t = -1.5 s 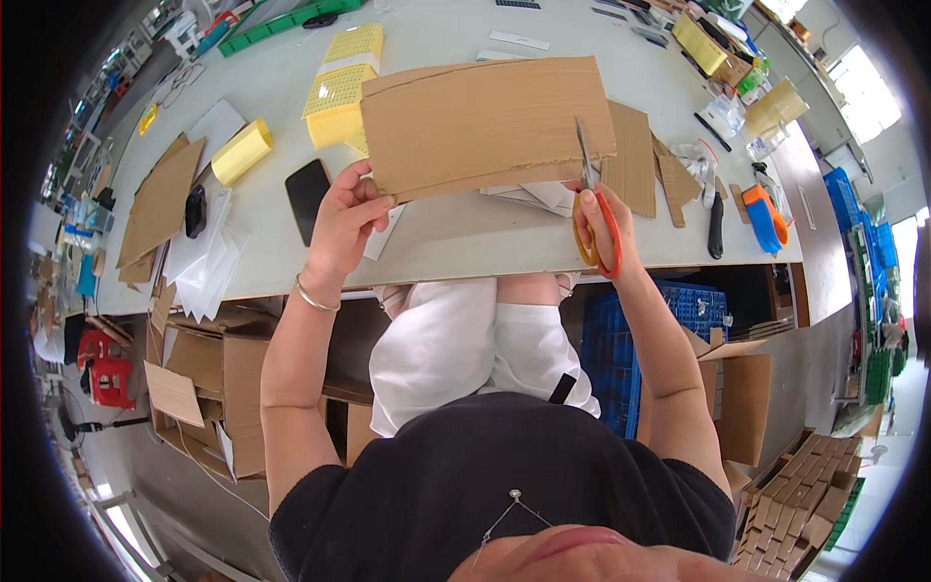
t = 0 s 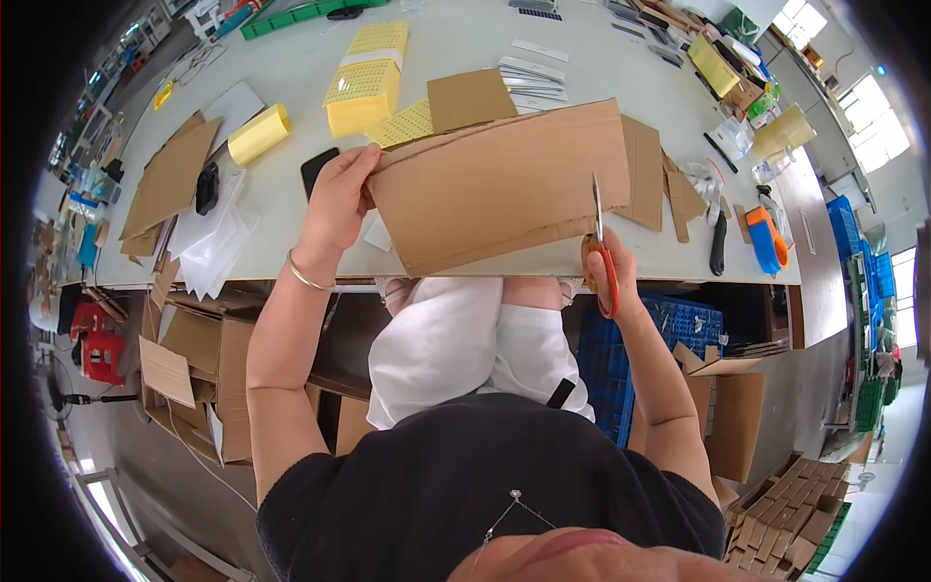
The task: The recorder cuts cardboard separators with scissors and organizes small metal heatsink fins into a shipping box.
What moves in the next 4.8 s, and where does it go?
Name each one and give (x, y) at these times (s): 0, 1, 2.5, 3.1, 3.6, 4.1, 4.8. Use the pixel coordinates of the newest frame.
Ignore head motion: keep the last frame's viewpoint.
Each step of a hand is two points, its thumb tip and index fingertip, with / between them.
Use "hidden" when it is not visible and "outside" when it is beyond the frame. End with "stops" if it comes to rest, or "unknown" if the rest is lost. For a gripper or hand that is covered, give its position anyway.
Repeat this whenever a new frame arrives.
orange and yellow scissors: (601, 255) (665, 253) (589, 306) (576, 306) (581, 302) (577, 279) (637, 207)
wide cardboard sheet: (498, 186) (611, 156) (482, 269) (470, 281) (475, 286) (477, 276) (427, 239)
left hand: (371, 143)/(390, 159) (418, 114)/(411, 94) (503, 214)/(480, 224) (490, 222)/(468, 234) (500, 230)/(479, 242) (508, 225)/(499, 238) (441, 173)/(440, 182)
right hand: (583, 254)/(585, 246) (659, 239)/(651, 226) (562, 308)/(557, 293) (554, 334)/(569, 275) (551, 310)/(559, 289) (550, 281)/(550, 272) (617, 210)/(605, 198)

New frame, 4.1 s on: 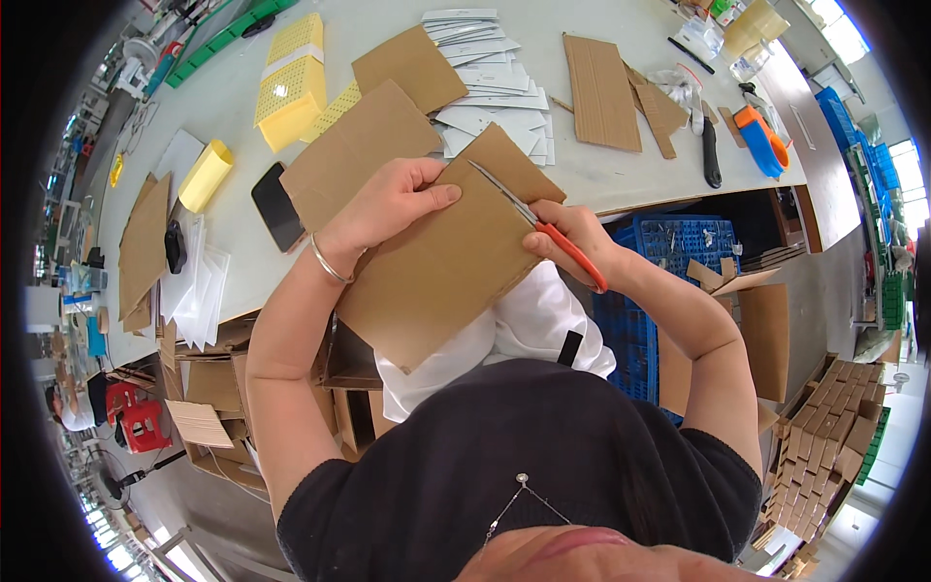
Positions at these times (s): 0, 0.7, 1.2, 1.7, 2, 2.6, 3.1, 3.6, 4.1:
orange and yellow scissors: (547, 233) (599, 135) (678, 122) (692, 128) (692, 128) (692, 128) (692, 128) (699, 123) (621, 199)
wide cardboard sheet: (441, 255) (378, 232) (337, 189) (304, 166) (263, 179) (254, 222) stops
plain cardboard sheets: (354, 147) (354, 147) (404, 119) (361, 85) (302, 109) (270, 169) stops
long cardboard sheet: (601, 93) (601, 93) (601, 93) (601, 90) (616, 85) (523, 96) (429, 160) (434, 199) (429, 210)
left hand: (460, 192)/(456, 207) (383, 155)/(386, 164) (341, 119)/(333, 130) (284, 97)/(290, 106) (218, 137)/(230, 139) (225, 170)/(204, 173) (390, 147)/(402, 142) (395, 159)/(416, 159) (401, 175)/(423, 174)
right hand: (520, 241)/(525, 226) (581, 143)/(566, 132) (676, 126)/(684, 110) (613, 129)/(641, 102) (638, 108)/(642, 100) (584, 150)/(575, 136) (630, 147)/(630, 130) (694, 136)/(705, 117) (615, 218)/(604, 176)

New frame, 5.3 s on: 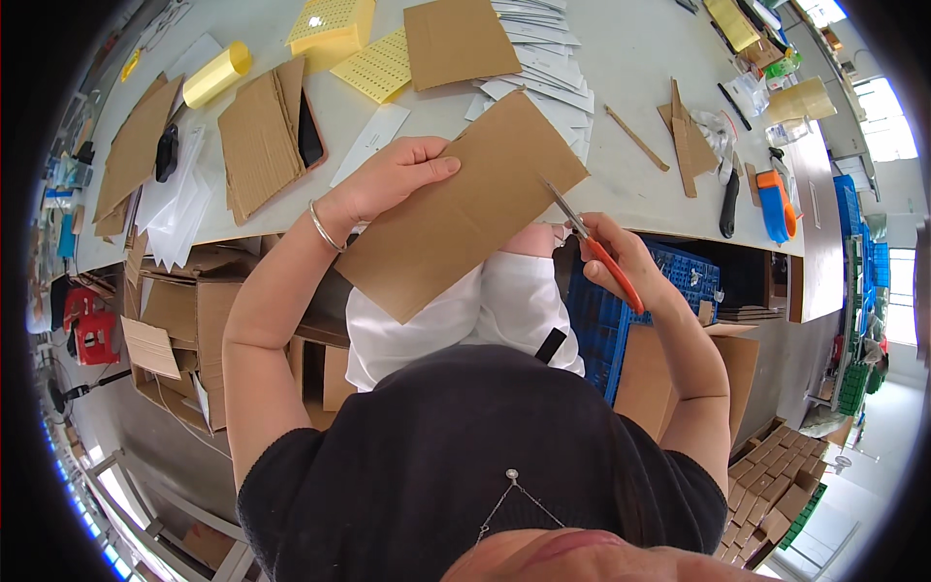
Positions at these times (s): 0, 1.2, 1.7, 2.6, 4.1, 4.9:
orange and yellow scissors: (594, 247) (567, 258) (572, 264) (565, 274) (601, 236) (608, 222)
long cardboard sheet: (463, 204) (437, 209) (444, 218) (457, 239) (487, 240) (489, 246)
left hand: (459, 160)/(462, 179) (407, 174)/(422, 179) (423, 182)/(439, 190) (439, 199)/(453, 208) (505, 192)/(491, 207) (529, 187)/(527, 201)
right hand: (582, 268)/(575, 224) (541, 284)/(543, 236) (551, 295)/(546, 239) (548, 289)/(546, 263) (572, 237)/(572, 236) (584, 230)/(586, 205)

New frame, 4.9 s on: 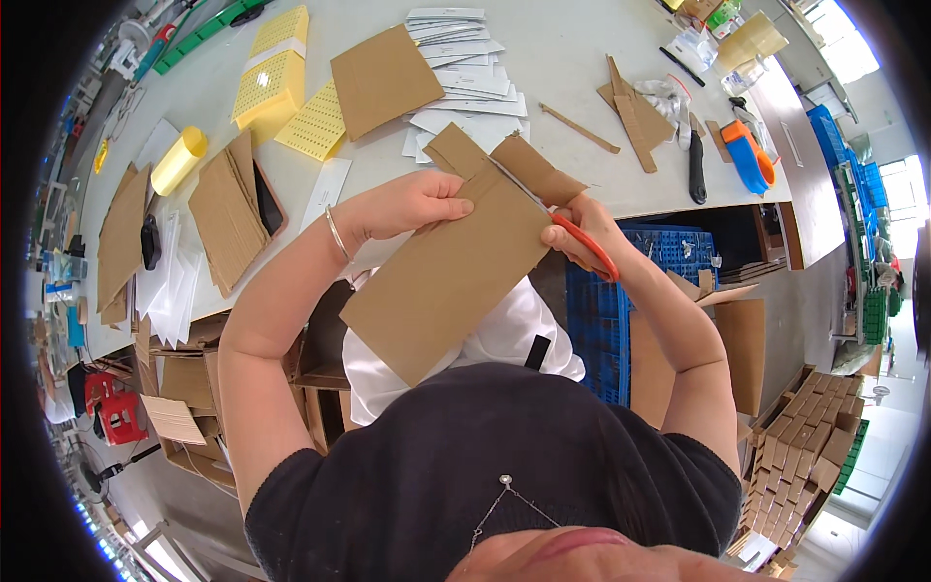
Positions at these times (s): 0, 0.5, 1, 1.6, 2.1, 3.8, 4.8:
orange and yellow scissors: (561, 223) (643, 186) (656, 148) (682, 136) stops
long cardboard sheet: (448, 274) (406, 291) (249, 215) (225, 215) (236, 211) (170, 418) (186, 396)
small narrow cardboard offcut: (538, 169) (640, 148) (589, 145) (589, 145) (589, 145) hidden hidden
thin cardboard scrap strips: (631, 113) (631, 113) (631, 113) (618, 92) (539, 89) (421, 333) (326, 365)
left hand: (473, 208)/(477, 221) (440, 238)/(439, 252) (215, 179)/(231, 171) (206, 204)/(200, 214) (224, 191)/(203, 202) (157, 440)/(155, 442) (371, 325)/(384, 322)
right hand: (534, 238)/(540, 209) (621, 178)/(632, 182) (652, 151)/(667, 111) (623, 120)/(639, 107) (578, 102)/(585, 85) (572, 156)/(561, 162) (400, 295)/(392, 280)

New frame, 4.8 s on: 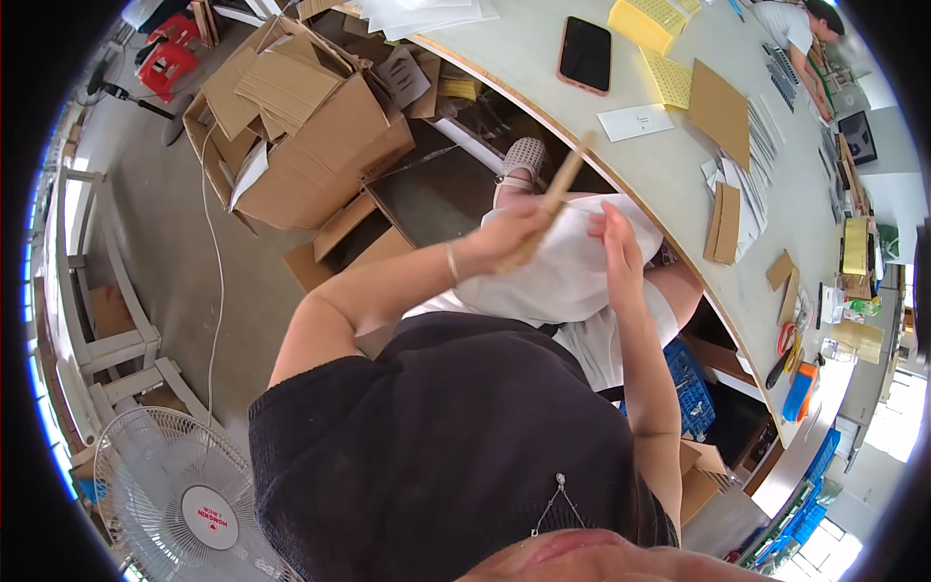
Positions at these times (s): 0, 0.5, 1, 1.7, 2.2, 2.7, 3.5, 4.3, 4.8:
creased rectangular cardboard offcut: (723, 223) (723, 223) (723, 223) (754, 230) (776, 257) hidden hidden hidden hidden
square cardboard piece: (720, 112) (720, 112) (720, 112) (720, 112) (718, 110) outside outside outside outside
single white rectangular fin: (636, 122) (636, 122) (636, 122) (636, 122) (636, 122) (636, 122) (636, 122) (648, 155) (639, 163)
left hand: (546, 216)/(551, 226) (485, 117)/(493, 124) (558, 228)/(563, 205) (543, 266)/(554, 229) (675, 127)/(700, 101) outside (586, 74)/(602, 53) (603, 157)/(634, 126) (588, 154)/(625, 137)
right hand: (610, 226)/(601, 209) (740, 366)/(760, 365) (644, 342)/(651, 331) (735, 252)/(760, 239) (762, 267)/(775, 265) (803, 332)/(809, 335) (729, 231)/(755, 206) (706, 177)/(718, 164) (711, 187)/(730, 177)

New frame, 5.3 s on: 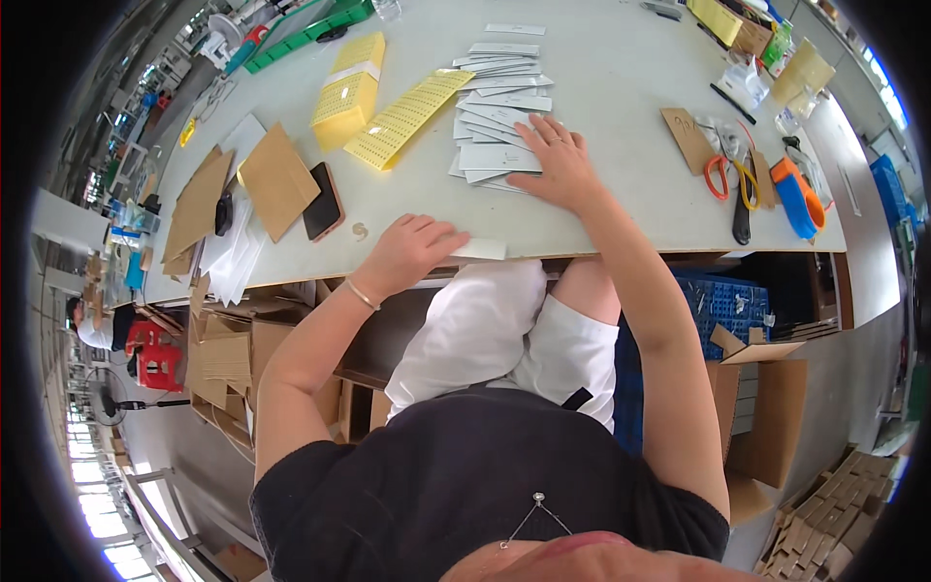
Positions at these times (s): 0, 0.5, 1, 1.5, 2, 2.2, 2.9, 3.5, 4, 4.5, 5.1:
single white rectangular fin: (477, 249) (481, 219) (475, 216) (469, 215) hidden hidden hidden hidden hidden hidden hidden
bunch of thin black-and-white fins: (502, 145) (505, 139) (507, 143) (496, 147) (507, 223) (510, 223) (508, 224) (501, 235) (504, 228) stops
bunch of thin black-and-white fins: hidden hidden hidden (441, 157) (441, 157) (455, 148) (458, 141) (414, 192) (437, 191) (445, 189) (437, 191)
bunch of thin black-and-white fins: hidden hidden hidden hidden hidden hidden (478, 103) (478, 103) (485, 117) (490, 105) (462, 167)
left hand: (441, 251)/(462, 236) (477, 235)/(494, 216) (475, 240)/(485, 223) (471, 238)/(479, 226) (471, 231)/(475, 206) (475, 231)/(478, 208) (481, 237)/(480, 208) (476, 225)/(478, 171) (486, 234)/(477, 197) (483, 240)/(477, 205) (484, 240)/(482, 192)
right hand: (516, 174)/(520, 127) (524, 179)/(509, 121) (540, 154)/(521, 136) (527, 168)/(533, 154) (525, 188)/(521, 144) (541, 189)/(523, 140) (549, 160)/(526, 133) (491, 229)/(491, 210) (521, 157)/(512, 113) (528, 127)/(513, 104) (507, 187)/(495, 167)

